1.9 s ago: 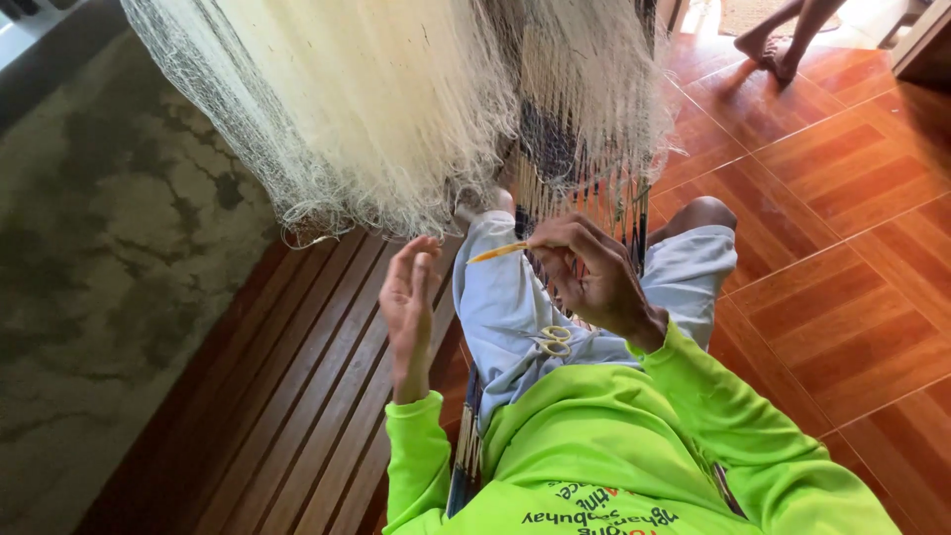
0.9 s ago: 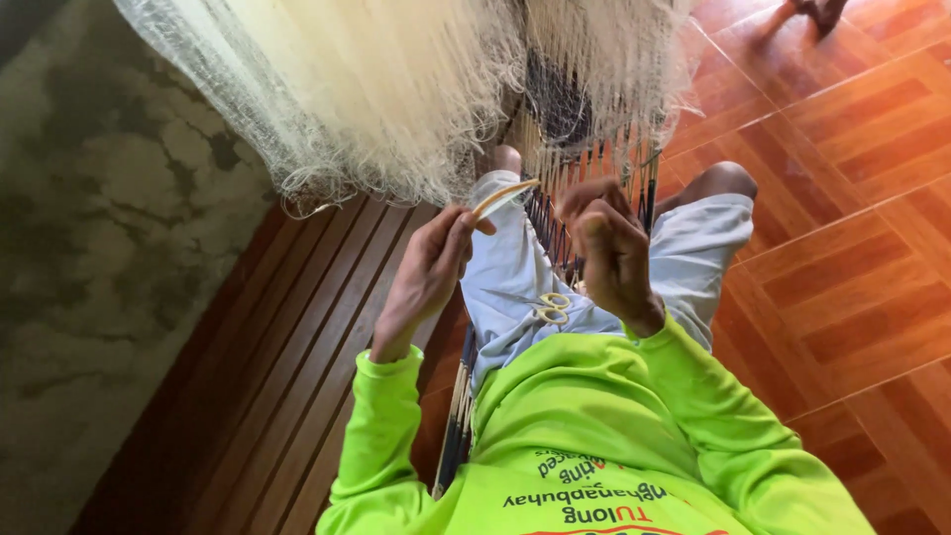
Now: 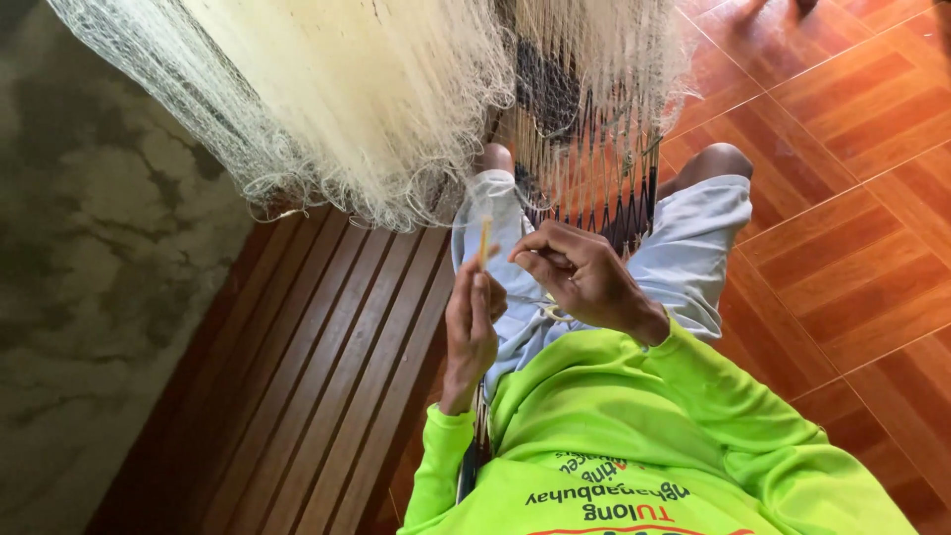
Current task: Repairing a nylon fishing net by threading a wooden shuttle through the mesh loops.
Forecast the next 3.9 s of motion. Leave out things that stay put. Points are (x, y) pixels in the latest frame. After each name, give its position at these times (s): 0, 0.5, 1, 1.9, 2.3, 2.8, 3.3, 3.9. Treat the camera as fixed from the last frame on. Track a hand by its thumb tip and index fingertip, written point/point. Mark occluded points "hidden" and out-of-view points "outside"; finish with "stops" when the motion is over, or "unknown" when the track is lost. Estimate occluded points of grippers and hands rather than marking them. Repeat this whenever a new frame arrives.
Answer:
yellow wooden netting shuttle: (484, 245) (475, 256) (465, 262) (447, 273) (443, 273) (434, 279) (432, 281) (426, 281)
left hand: (474, 279)/(494, 250) (477, 271)/(488, 256) (516, 268)/(509, 237) (472, 248)/(494, 263) (468, 248)/(489, 264) (456, 249)/(478, 266) (454, 252)/(475, 268) (445, 251)/(467, 268)
right hand: (522, 260)/(516, 260) (523, 260)/(516, 254) (518, 269)/(512, 269) (549, 262)/(551, 256) (555, 258)/(554, 255) (559, 260)/(557, 256) (565, 261)/(567, 258) (568, 262)/(568, 258)

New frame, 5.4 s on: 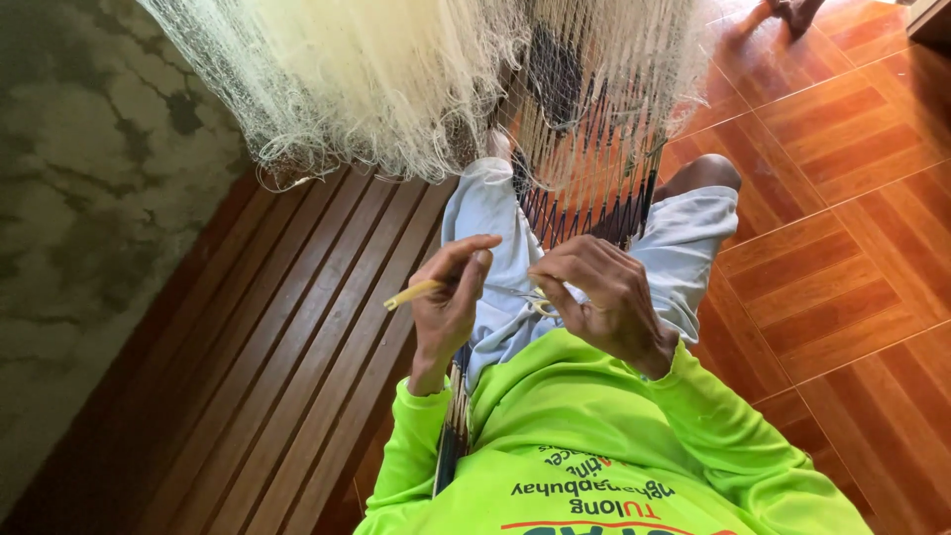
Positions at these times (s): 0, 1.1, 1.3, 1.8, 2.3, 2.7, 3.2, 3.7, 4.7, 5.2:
yellow wooden netting shuttle: (418, 290) (456, 323) (446, 315) (452, 310) (460, 307) (487, 323) (459, 318) (447, 305) (445, 317) (449, 317)
left hand: (486, 256)/(495, 239) (510, 259)/(516, 249) (500, 256)/(508, 249) (511, 256)/(522, 254) (518, 263)/(525, 267) (516, 255)/(521, 260) (503, 259)/(514, 257) (507, 260)/(521, 270) (494, 271)/(517, 279) (499, 271)/(520, 281)
right hand: (541, 271)/(534, 275) (514, 260)/(514, 258) (541, 227)/(528, 232) (532, 243)/(519, 245) (528, 252)/(514, 248) (531, 262)/(528, 255) (512, 244)/(503, 248) (521, 256)/(496, 238) (525, 256)/(498, 245) (534, 262)/(513, 255)

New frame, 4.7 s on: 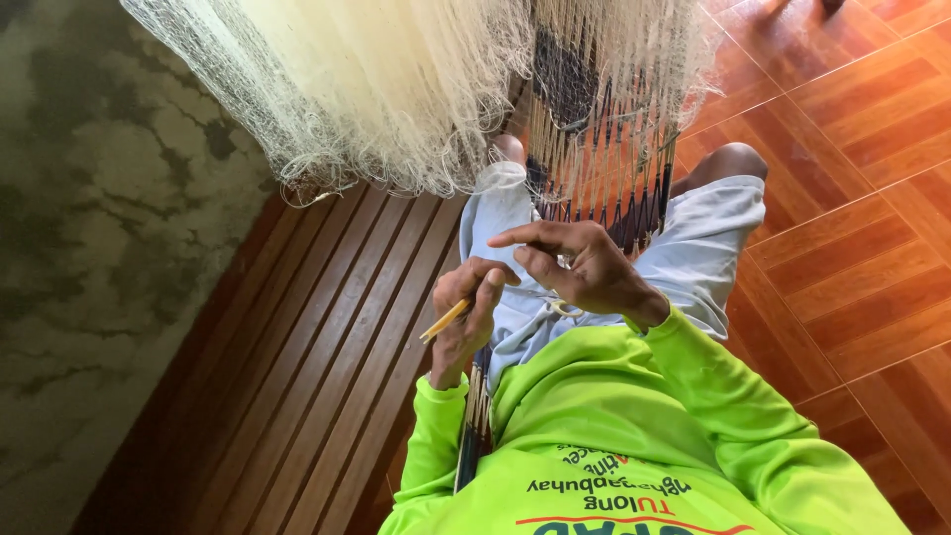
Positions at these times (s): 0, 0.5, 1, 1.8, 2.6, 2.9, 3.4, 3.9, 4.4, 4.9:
left hand: (494, 270)/(519, 277) (500, 270)/(522, 279) (514, 269)/(524, 277) (500, 266)/(520, 278) (499, 266)/(518, 276) (497, 266)/(516, 276) (493, 267)/(512, 276) (495, 266)/(515, 268) (484, 268)/(483, 228) (492, 272)/(500, 309)
right hand: (524, 255)/(498, 245) (535, 260)/(515, 253) (529, 261)/(524, 258) (541, 245)/(532, 243) (526, 263)/(523, 257) (531, 262)/(525, 255) (526, 261)/(520, 251) (524, 254)/(520, 255) (513, 242)/(511, 244) (514, 216)/(512, 215)

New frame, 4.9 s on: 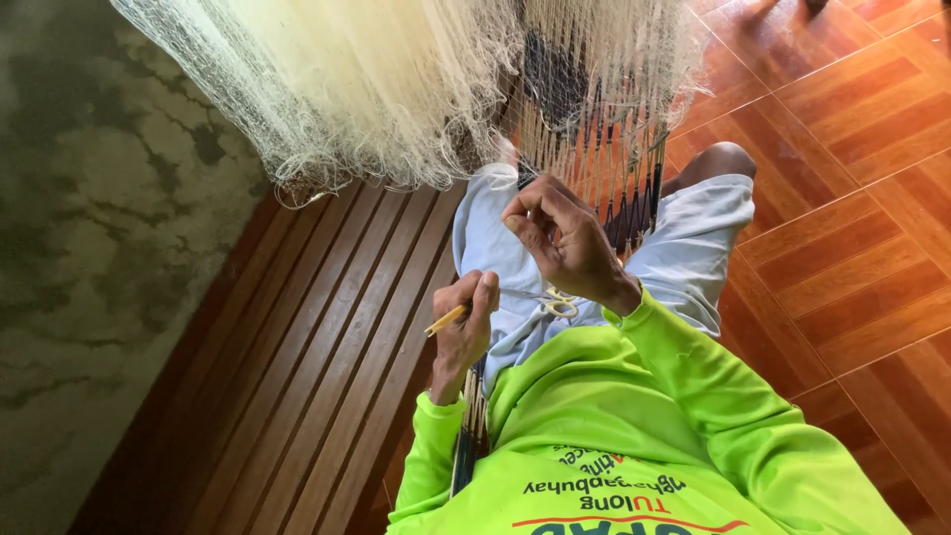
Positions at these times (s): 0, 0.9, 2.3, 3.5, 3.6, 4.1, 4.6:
yellow wooden netting shuttle: (449, 317) (455, 311) hidden (589, 375) (607, 360) (598, 267) (554, 214)
white nylon fishing net: (364, 88) (364, 88) (364, 88) (359, 96) (353, 90) (345, 113) (351, 115)
left hand: (489, 275)/(498, 311) (492, 278)/(483, 318) (537, 302)/(531, 299) (481, 156)/(498, 120) (449, 179)/(467, 140) (416, 204)/(419, 205) (428, 228)/(453, 183)
right hand: (511, 217)/(509, 217) (515, 206)/(513, 206) (501, 320)/(495, 287) (592, 374)/(575, 393) (610, 359)/(584, 369) (592, 267)/(577, 259) (539, 212)/(504, 177)

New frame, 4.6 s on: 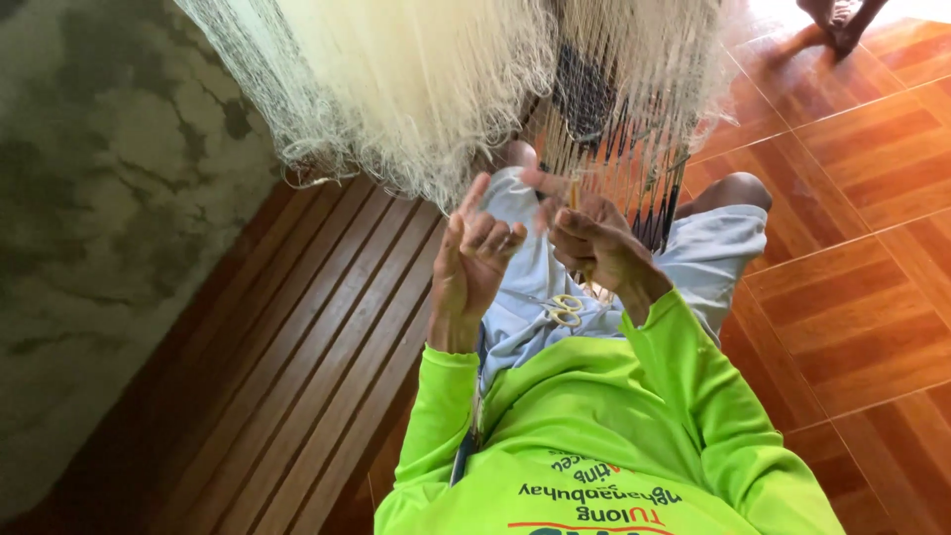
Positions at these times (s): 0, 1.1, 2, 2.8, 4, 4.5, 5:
yellow wooden netting shuttle: (576, 215) (607, 228) (618, 229) (604, 254) (492, 337) (458, 329) (476, 347)
white nylon fishing net: (401, 92) (410, 111) (429, 106) (416, 104) (420, 92) (412, 88) (419, 80)
left hand: (453, 215)/(480, 176) (428, 231)/(441, 246) (461, 229)/(479, 239) (458, 234)/(479, 238) (468, 284)/(460, 245) (487, 250)/(491, 233) (494, 222)/(503, 238)
right hand: (564, 211)/(531, 175) (579, 231)/(561, 231) (588, 232)/(570, 229) (590, 285)/(571, 253) (466, 315)/(447, 315) (441, 305)/(414, 296) (459, 328)/(439, 323)

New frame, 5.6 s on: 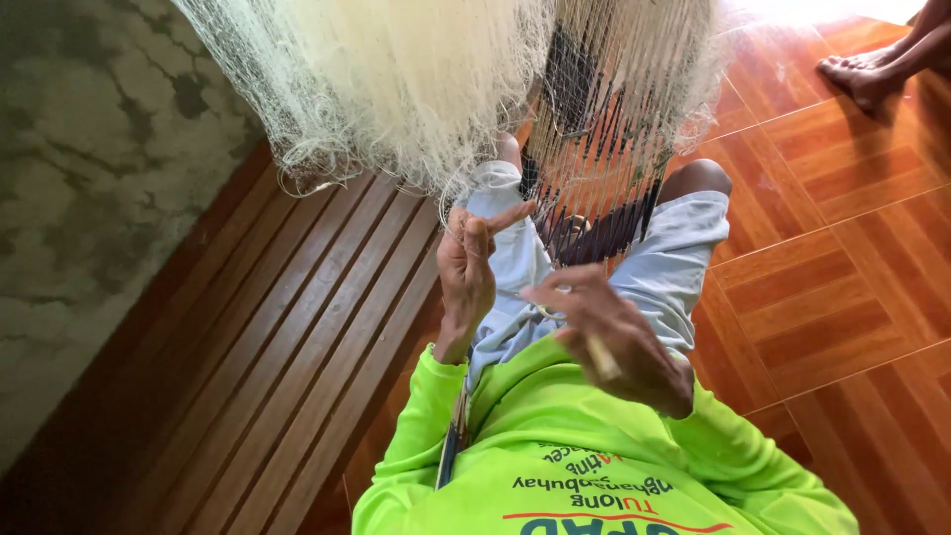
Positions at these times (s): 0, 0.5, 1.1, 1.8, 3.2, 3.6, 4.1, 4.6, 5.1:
yellow wooden netting shuttle: (599, 354) (685, 287) (635, 270) (679, 263) (514, 236) (515, 240) (511, 239) (501, 236) (494, 237)
white nylon fishing net: (398, 92) (384, 93) (372, 84) (383, 78) (374, 73) (380, 76) (380, 75) stops
left hand: (472, 215)/(503, 238) (462, 217)/(513, 216) (447, 217)/(505, 220) (442, 215)/(481, 236) (448, 227)/(497, 253) (443, 227)/(478, 261) (456, 219)/(503, 254) (478, 231)/(505, 254) (487, 232)/(512, 250)
right hand: (560, 329)/(529, 301) (689, 266)/(654, 280) (649, 289)/(647, 243) (696, 254)/(670, 248) (536, 245)/(515, 236) (539, 250)/(521, 242) (532, 246)/(518, 237) (505, 248)/(504, 217) (504, 238)/(496, 224)

